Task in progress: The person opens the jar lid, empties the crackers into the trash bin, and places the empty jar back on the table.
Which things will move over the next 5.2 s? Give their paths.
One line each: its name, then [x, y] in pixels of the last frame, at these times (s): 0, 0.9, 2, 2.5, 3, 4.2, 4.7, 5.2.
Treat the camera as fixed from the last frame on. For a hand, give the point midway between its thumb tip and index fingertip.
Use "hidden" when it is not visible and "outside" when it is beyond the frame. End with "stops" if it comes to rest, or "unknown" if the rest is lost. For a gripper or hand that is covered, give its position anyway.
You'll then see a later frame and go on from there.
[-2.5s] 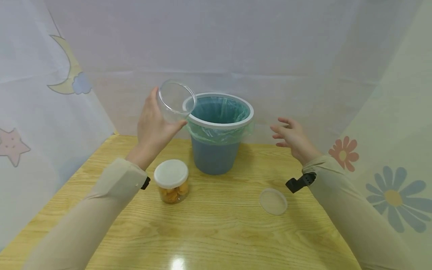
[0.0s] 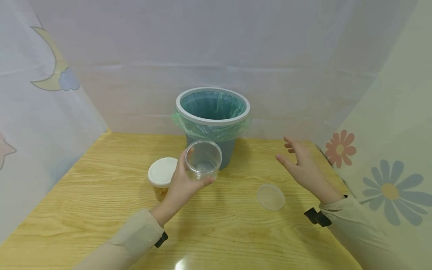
empty clear plastic jar: [203, 162] [209, 179] [222, 186] [223, 186] [223, 186] [216, 188] stops
left hand: [207, 163] [213, 180] [223, 186] [224, 188] [220, 191] [198, 180] [185, 174] [165, 173]
right hand: [286, 145] [282, 161] [277, 172] [277, 173] [277, 173] [265, 173] [256, 171] [243, 170]

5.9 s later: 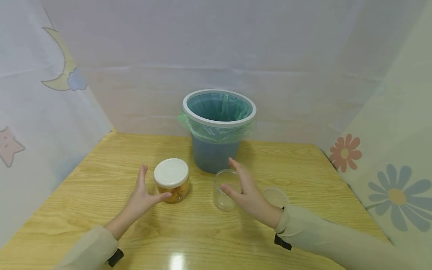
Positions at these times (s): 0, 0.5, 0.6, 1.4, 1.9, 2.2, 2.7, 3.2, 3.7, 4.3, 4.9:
left hand: [158, 179] [160, 180] [160, 181] [164, 185] [171, 181] stops
right hand: [229, 172] [218, 171] [216, 170] [199, 172] [192, 174] [187, 175] stops

